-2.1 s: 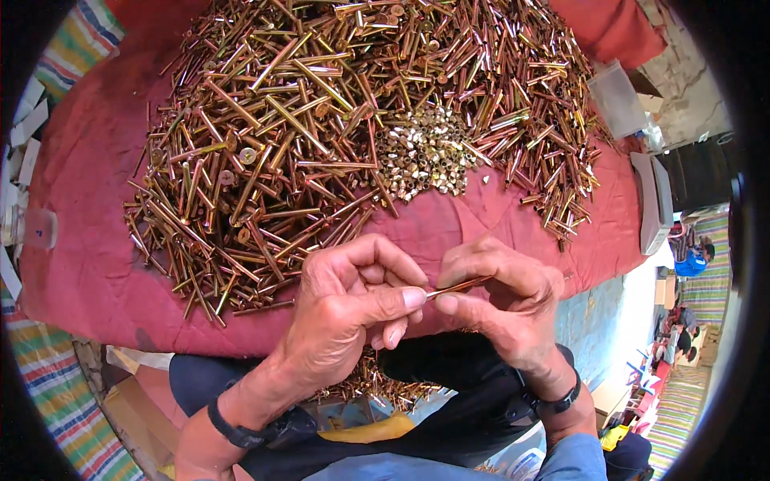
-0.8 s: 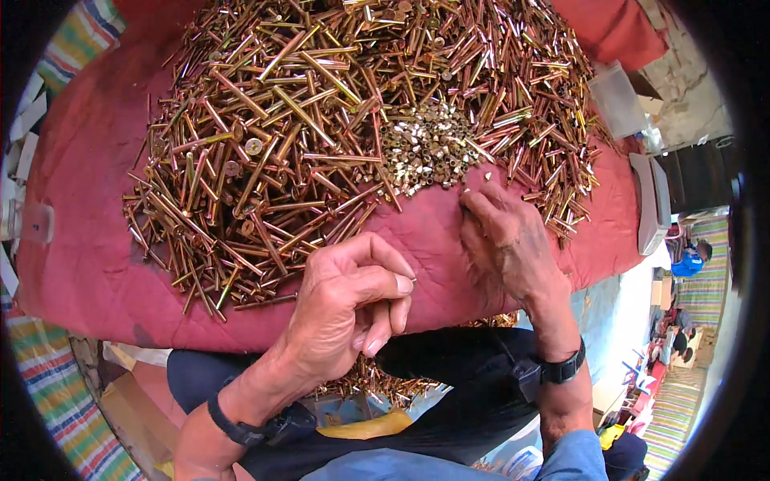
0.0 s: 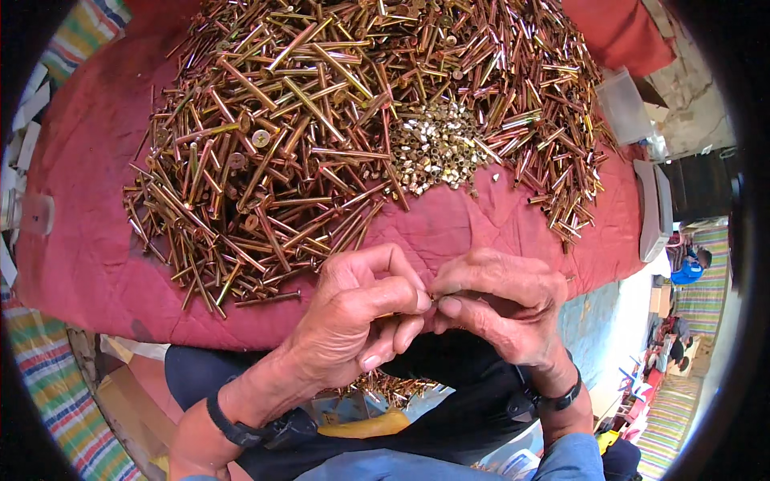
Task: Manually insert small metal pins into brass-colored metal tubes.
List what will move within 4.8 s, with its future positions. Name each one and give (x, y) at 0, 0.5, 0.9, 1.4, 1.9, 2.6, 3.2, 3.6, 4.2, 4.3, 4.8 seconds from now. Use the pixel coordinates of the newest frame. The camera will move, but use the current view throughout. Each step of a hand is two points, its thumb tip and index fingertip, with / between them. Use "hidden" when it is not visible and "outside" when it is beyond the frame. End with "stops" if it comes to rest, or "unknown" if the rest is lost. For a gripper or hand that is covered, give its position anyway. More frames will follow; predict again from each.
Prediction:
small cone nut: (436, 297) (435, 305) (443, 310) (444, 314) (445, 316) (447, 320) hidden hidden hidden hidden hidden
brass tube: hidden hidden hidden hidden hidden hidden hidden hidden (499, 258) (491, 265) (441, 286)
left hand: (417, 290)/(417, 299) (423, 298)/(415, 299) (430, 304)/(417, 302) (425, 303)/(418, 304) (426, 307)/(418, 308) (426, 305)/(423, 306) (407, 236)/(424, 219) (402, 207)/(402, 197) (439, 260)/(455, 254) (440, 273)/(453, 264) (413, 225)/(455, 269)
right hand: (446, 308)/(436, 287) (450, 310)/(440, 292) (466, 300)/(479, 310) (439, 329)/(434, 300) (440, 325)/(447, 303) (446, 336)/(448, 308) (527, 204)/(531, 192) (519, 182)/(506, 159) (482, 271)/(484, 252) (479, 277)/(481, 260) (426, 354)/(401, 320)

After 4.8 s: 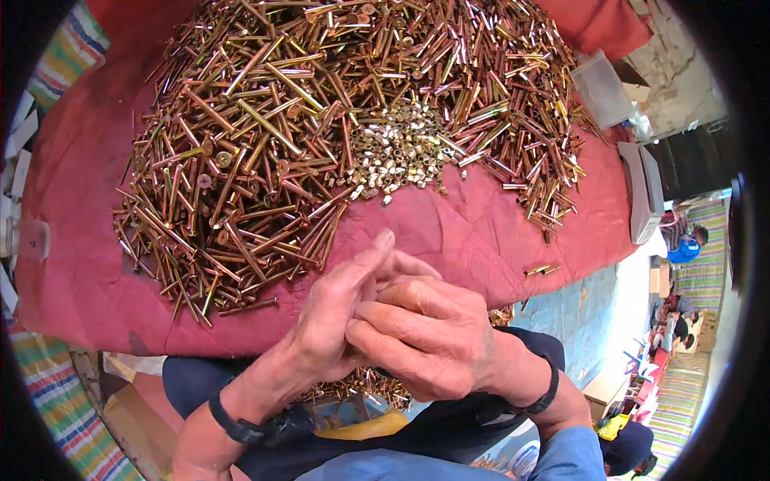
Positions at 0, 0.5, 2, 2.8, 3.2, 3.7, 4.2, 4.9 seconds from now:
long brass screw: hidden hidden (395, 294) (374, 315) (385, 316) (381, 323) (379, 326) hidden
brass tube: (408, 285) (362, 306) hidden (359, 321) (362, 324) (366, 327) (365, 329) hidden
small cone nut: (443, 190) (436, 191) (430, 277) (406, 307) (416, 310) (414, 316) hidden hidden
left hand: (380, 227)/(426, 267) (395, 271)/(399, 288) (387, 287)/(378, 294) (391, 297)/(384, 302) (405, 309)/(392, 307) (402, 309)/(394, 309) (395, 301)/(391, 305) (341, 209)/(336, 202)
right hand: (401, 352)/(368, 320) (446, 201)/(447, 190) (440, 274)/(428, 253) (420, 314)/(407, 294) (441, 309)/(445, 310) (420, 324)/(425, 314) (416, 329)/(420, 317) (482, 174)/(471, 153)

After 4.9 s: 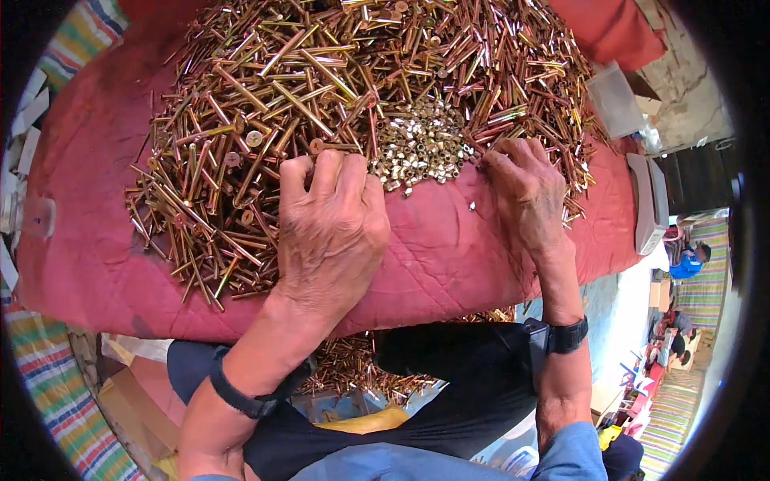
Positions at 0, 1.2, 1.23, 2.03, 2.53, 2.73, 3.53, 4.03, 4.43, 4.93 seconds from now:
long brass screw: hidden (433, 240) (435, 243) (389, 304) (417, 273) (417, 276) (423, 285) (426, 290) (423, 287) hidden
brass tube: hidden (470, 246) (470, 249) (401, 303) hidden hidden hidden hidden hidden hidden
small cone nut: (472, 206) (472, 206) (472, 206) (472, 206) (472, 206) (468, 208) (423, 284) (438, 287) (431, 283) (432, 290)
left hand: (364, 198)/(360, 191) (402, 252)/(416, 235) (402, 254)/(415, 236) (418, 248)/(442, 283) (408, 263)/(407, 265) (407, 267)/(401, 270) (411, 274)/(400, 278) (426, 285)/(408, 286) stops
right hand: (500, 175)/(491, 153) (465, 261)/(466, 235) (464, 262)/(465, 236) (433, 295)/(426, 281) (473, 215)/(475, 198) (471, 217)/(470, 204) (441, 294)/(428, 269) (444, 296)/(456, 304) (441, 298)/(439, 273) (438, 313)/(444, 291)

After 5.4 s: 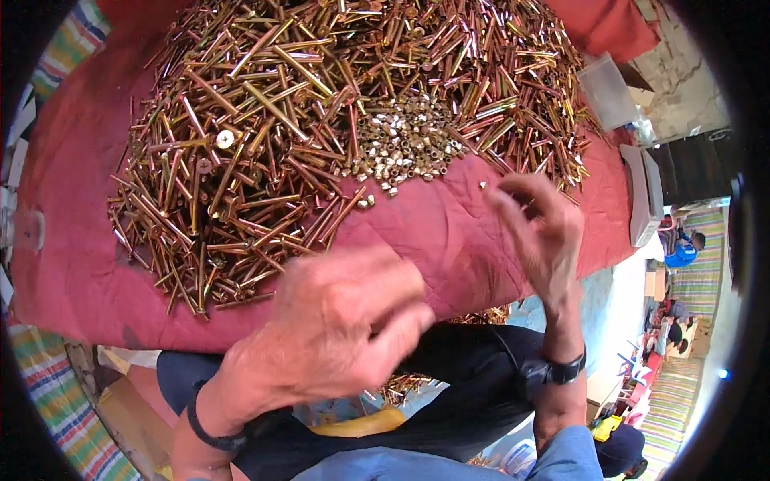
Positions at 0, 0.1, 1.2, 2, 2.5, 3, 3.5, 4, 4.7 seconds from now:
long brass screw: hidden hidden (398, 237) (422, 266) (392, 292) (393, 294) (399, 296) (393, 304) (386, 314)
brass tube: hidden hidden (492, 211) (467, 233) (376, 299) (375, 301) (364, 310) (368, 313) (373, 316)
small cone nut: (482, 185) (482, 185) (482, 185) (482, 185) (482, 185) (458, 230) (421, 292) (419, 309) hidden
left hand: (404, 311)/(400, 298) (379, 259)/(378, 243) (397, 237)/(402, 219) (404, 282)/(421, 260) (402, 260)/(409, 276) (398, 272)/(398, 281) (399, 286)/(391, 286) (414, 299)/(400, 301) (412, 300)/(398, 300)
right hand: (492, 209)/(502, 196) (513, 185)/(524, 171) (508, 206)/(493, 188) (477, 238)/(467, 203) (506, 187)/(501, 182) (484, 206)/(485, 201) (433, 303)/(426, 280) (426, 310)/(426, 299) (427, 316)/(428, 296)

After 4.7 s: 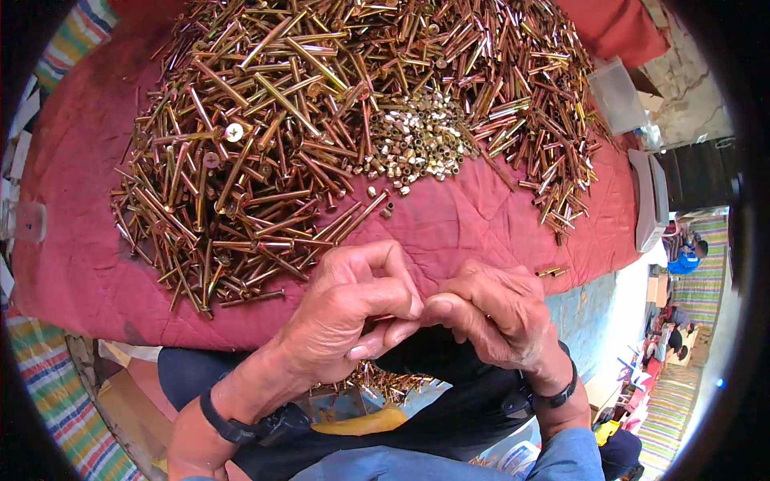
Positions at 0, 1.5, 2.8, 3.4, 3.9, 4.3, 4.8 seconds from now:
long brass screw: hidden (393, 227) (378, 311) (385, 289) (390, 270) (402, 286) (406, 291)
brass tube: hidden (488, 211) (407, 306) hidden hidden hidden hidden
small cone nut: (390, 207) (390, 207) (390, 207) (387, 208) (398, 245) (411, 288) (417, 291)
left hand: (418, 301)/(404, 302) (393, 223)/(383, 227) (377, 238)/(406, 258) (355, 237)/(386, 250) (379, 260)/(377, 266) (393, 274)/(377, 280) (409, 284)/(388, 283)
right hand: (432, 318)/(434, 297) (507, 203)/(506, 178) (427, 285)/(422, 273) (413, 231)/(395, 202) (435, 255)/(425, 237) (428, 301)/(421, 275) (439, 311)/(424, 287)

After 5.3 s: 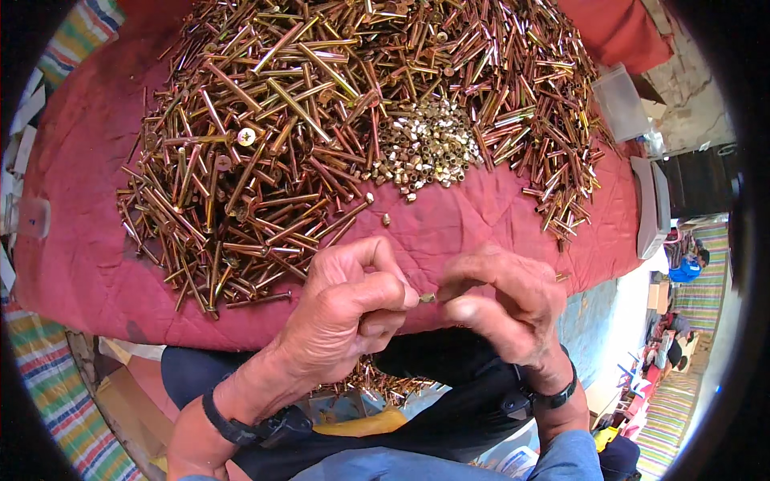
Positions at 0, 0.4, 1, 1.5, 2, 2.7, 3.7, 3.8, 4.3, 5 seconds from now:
long brass screw: (415, 299) (406, 303) (393, 309) hidden hidden hidden hidden hidden hidden hidden
small cone nut: (427, 298) (426, 301) (430, 303) (449, 357) hidden hidden hidden hidden hidden hidden
long brass screw: hidden hidden hidden hidden hidden (392, 216) (396, 300) (405, 307) (432, 284) (405, 282)
brass tube: hidden hidden hidden hidden hidden (487, 202) (457, 293) (445, 303) (419, 288) hidden
small cone nut: (386, 220) (386, 220) (386, 220) (386, 220) (386, 220) (386, 220) (386, 220) (386, 220) (386, 220) (436, 237)
left hand: (412, 289)/(393, 289) (413, 289)/(394, 295) (413, 292)/(396, 299) (437, 339)/(434, 344) (347, 237)/(337, 223) (366, 213)/(379, 211) (428, 295)/(427, 292) (414, 263)/(428, 283) (408, 270)/(434, 285) (393, 280)/(382, 280)
right hand: (445, 309)/(446, 282) (415, 322)/(420, 290) (428, 320)/(424, 296) (449, 330)/(460, 320) (535, 207)/(528, 185) (491, 220)/(489, 201) (459, 301)/(452, 276) (446, 314)/(440, 286) (433, 226)/(428, 203) (437, 256)/(436, 234)

